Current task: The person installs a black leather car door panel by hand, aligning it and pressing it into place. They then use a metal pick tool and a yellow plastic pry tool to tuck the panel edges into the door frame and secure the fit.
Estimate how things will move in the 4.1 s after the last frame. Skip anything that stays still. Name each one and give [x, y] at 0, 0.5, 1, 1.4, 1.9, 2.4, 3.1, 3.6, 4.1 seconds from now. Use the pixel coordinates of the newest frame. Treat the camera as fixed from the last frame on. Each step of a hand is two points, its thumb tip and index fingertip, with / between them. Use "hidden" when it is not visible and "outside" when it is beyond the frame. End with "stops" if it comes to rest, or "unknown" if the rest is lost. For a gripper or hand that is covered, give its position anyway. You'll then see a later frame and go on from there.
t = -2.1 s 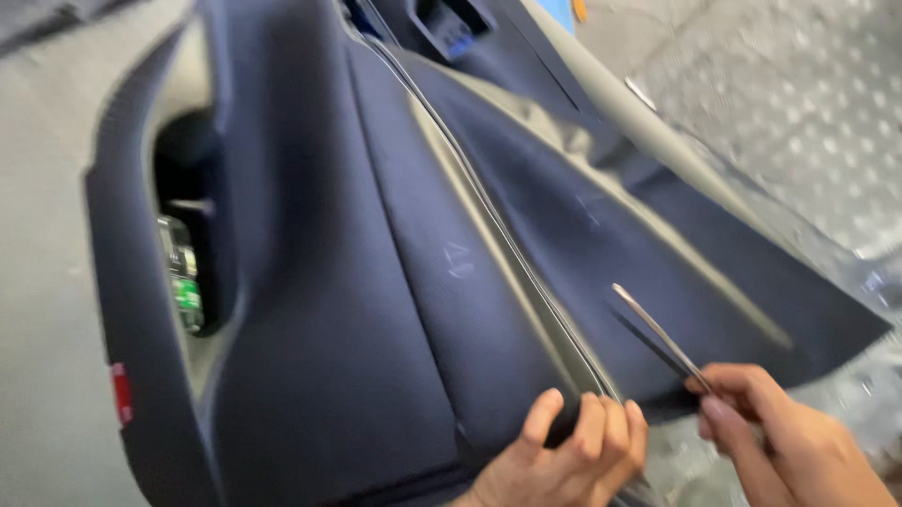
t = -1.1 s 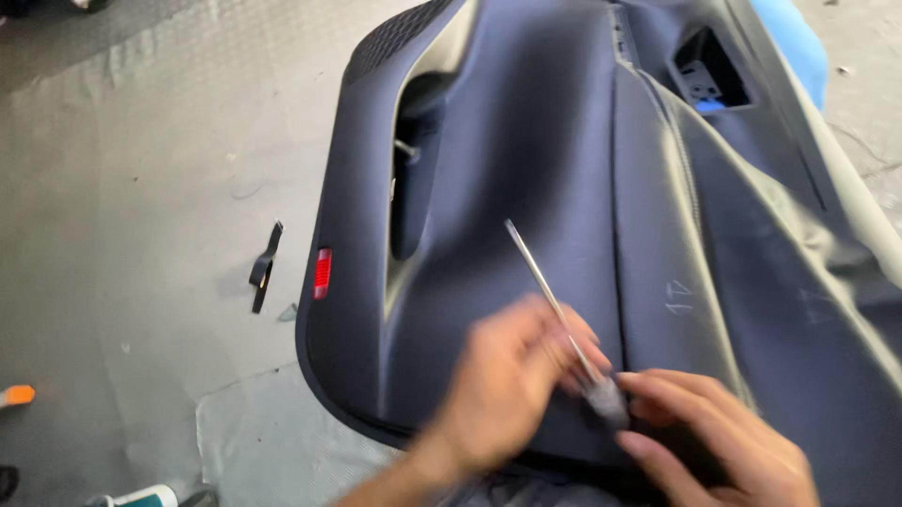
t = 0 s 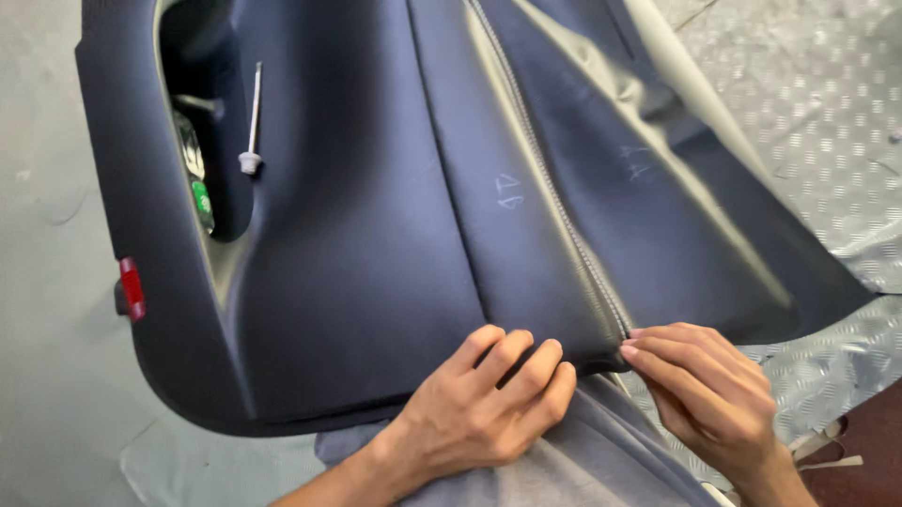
black leather car door panel: [444, 162] [439, 159] [458, 147] [485, 141] [502, 131] [507, 121] [463, 142] [457, 140] [471, 144]
left hand: [559, 387]/[573, 359] [584, 389]/[577, 370] [595, 385]/[600, 363] [621, 376]/[632, 342] [616, 377]/[628, 353] [609, 389]/[622, 361] [604, 404]/[620, 373] [611, 387]/[618, 363] [616, 387]/[622, 365]
right hand: [635, 355]/[636, 343] [621, 367]/[641, 341] [628, 361]/[635, 352] [637, 360]/[645, 330] [634, 360]/[643, 342] [634, 366]/[644, 331] [527, 95]/[490, 49] [606, 218]/[551, 173] [652, 337]/[615, 287]

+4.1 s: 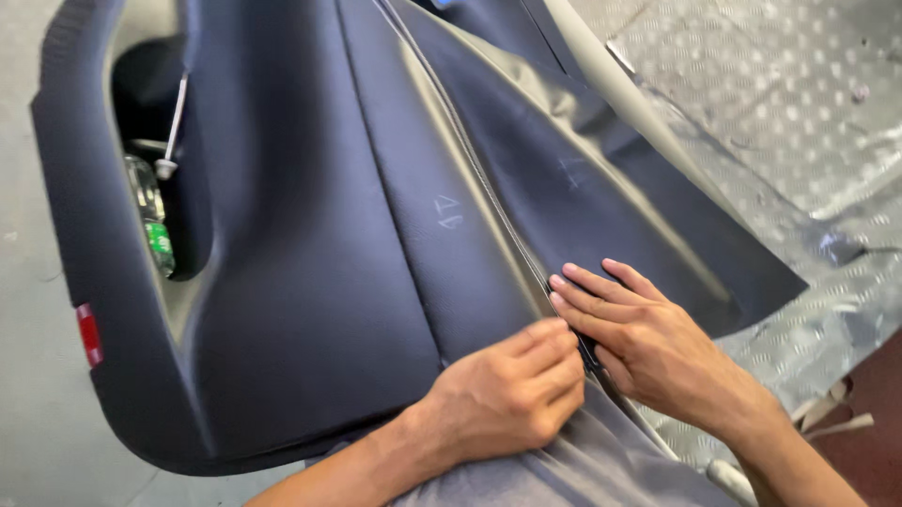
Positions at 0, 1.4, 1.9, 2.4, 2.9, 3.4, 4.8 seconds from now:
left hand: [559, 397]/[563, 376] [572, 366]/[568, 338] [557, 380]/[571, 343] [546, 389]/[558, 358] [555, 388]/[562, 358] [555, 382]/[565, 347] [574, 364]/[581, 327]
right hand: [597, 343]/[556, 299] [581, 346]/[569, 311] [581, 349]/[571, 308] [581, 350]/[573, 308] [577, 370]/[572, 309] [593, 357]/[582, 330] [608, 357]/[599, 336]

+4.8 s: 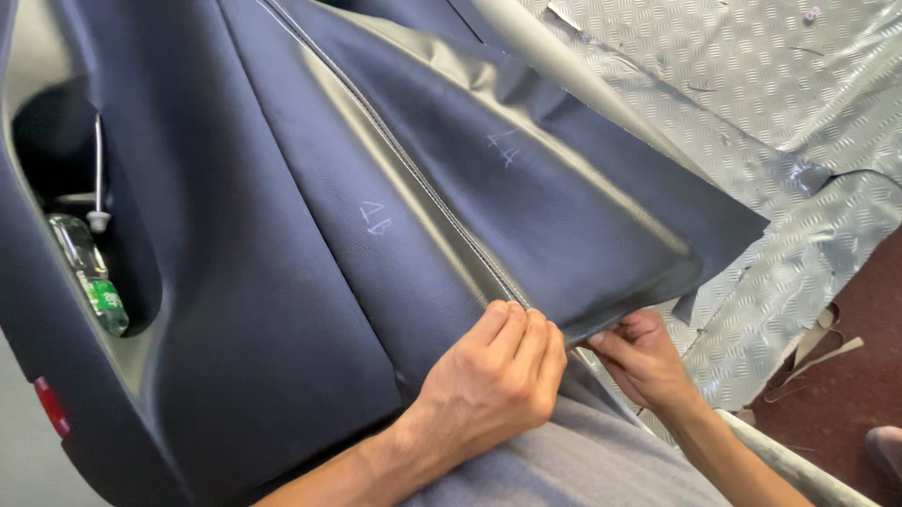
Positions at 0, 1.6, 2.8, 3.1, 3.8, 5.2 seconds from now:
black leather car door panel: [324, 204] [372, 168] [384, 168] [378, 168] [366, 162] [300, 161]
metal pick tool with white knob: [99, 172] [165, 111] [653, 403] [638, 406] [613, 391] [598, 386]
left hand: [539, 355]/[538, 317] [181, 76]/[164, 66] [585, 337]/[586, 321] [575, 355]/[583, 335] [569, 343]/[575, 320] [219, 101]/[171, 114]
right hand: [593, 336]/[580, 316] [693, 364]/[690, 318] [658, 408]/[626, 359] [630, 414]/[610, 370] [610, 409]/[590, 364] [599, 405]/[584, 361]

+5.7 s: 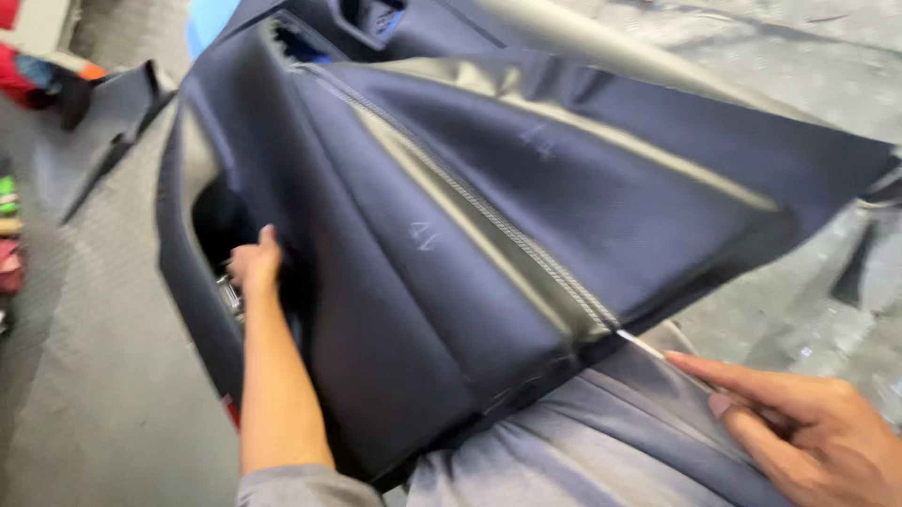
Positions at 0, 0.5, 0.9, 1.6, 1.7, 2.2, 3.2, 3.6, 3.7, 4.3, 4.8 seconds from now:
black leather car door panel: [395, 211] [379, 216] [419, 216] [416, 219] [409, 221] [414, 224] [410, 223] stops
metal pick tool with white knob: [691, 377] [689, 390] [710, 402] hidden hidden hidden hidden hidden hidden hidden hidden
left hand: [262, 218]/[230, 247] [261, 218]/[229, 232] [609, 356]/[623, 302] [600, 356]/[607, 312] [600, 355]/[607, 316] [600, 339]/[611, 313] [620, 360]/[631, 323] [621, 366]/[627, 328] [615, 367]/[625, 323] [642, 350]/[643, 300] [661, 337]/[669, 285]
right hand: [708, 404]/[681, 360] [701, 417]/[660, 358] [721, 425]/[673, 371] [616, 351]/[606, 329] [603, 346]/[599, 338] [597, 341]/[592, 338] [608, 345]/[599, 340] [607, 344]/[602, 345] [608, 344]/[602, 344] [630, 323]/[616, 330] [634, 321]/[627, 340]

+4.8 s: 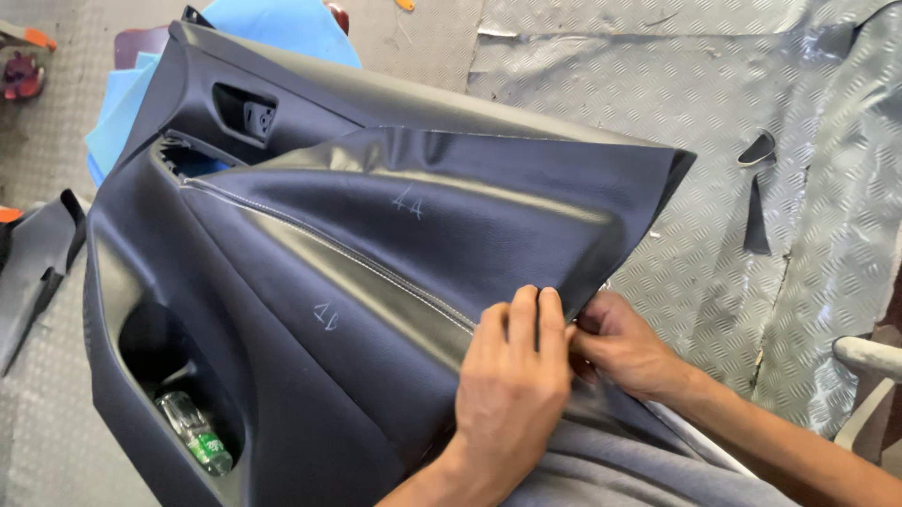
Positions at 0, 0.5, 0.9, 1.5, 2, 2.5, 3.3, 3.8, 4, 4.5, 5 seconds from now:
left hand: [556, 340]/[546, 293] [558, 313]/[557, 301] [572, 320]/[568, 283] [586, 306]/[582, 267] [582, 312]/[565, 286] [544, 305]/[548, 302] [550, 370]/[547, 329] [565, 392]/[552, 368] [516, 391]/[506, 355] [502, 392]/[497, 354] [498, 403]/[495, 379]
right hand: [553, 327]/[552, 347] [550, 326]/[555, 346] [561, 318]/[551, 314] [578, 314]/[567, 297] [572, 302]/[559, 310] [572, 301]/[556, 312] [558, 321]/[550, 339] [564, 318]/[562, 328] [565, 304]/[571, 321] [541, 323]/[558, 346] [530, 348]/[548, 351]

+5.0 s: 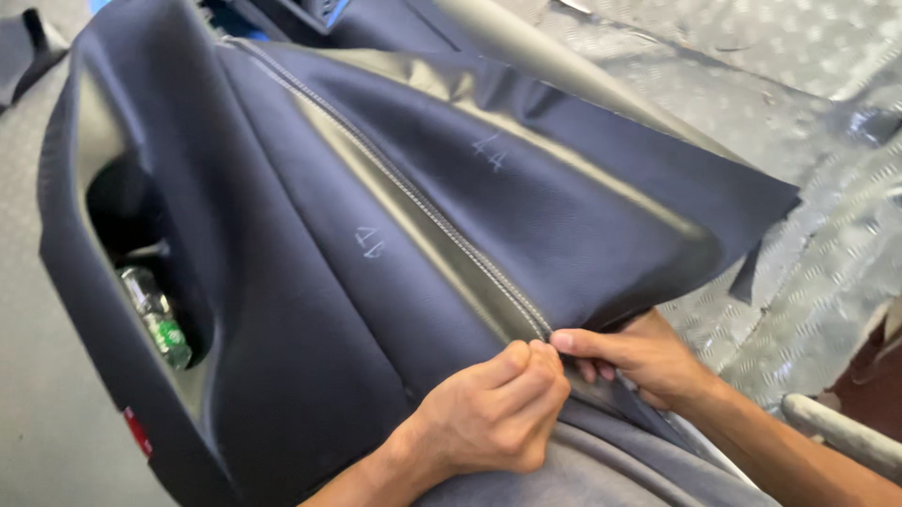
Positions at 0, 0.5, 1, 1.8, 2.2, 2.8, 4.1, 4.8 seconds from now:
metal pick tool with white knob: hidden hidden hidden hidden hidden [656, 401] [641, 366] [651, 386]
left hand: [537, 386]/[544, 362] [499, 384]/[504, 356] [506, 400]/[512, 369] [543, 382]/[556, 333] [550, 373]/[561, 332] [549, 362]/[555, 328] [550, 356]/[557, 323] [545, 370]/[554, 332]
right hand: [559, 337]/[575, 343] [566, 331]/[579, 331] [567, 331]/[582, 332] [575, 329]/[585, 333] [579, 325]/[596, 347] [682, 411]/[637, 380] [633, 377]/[613, 346] [628, 372]/[589, 354]

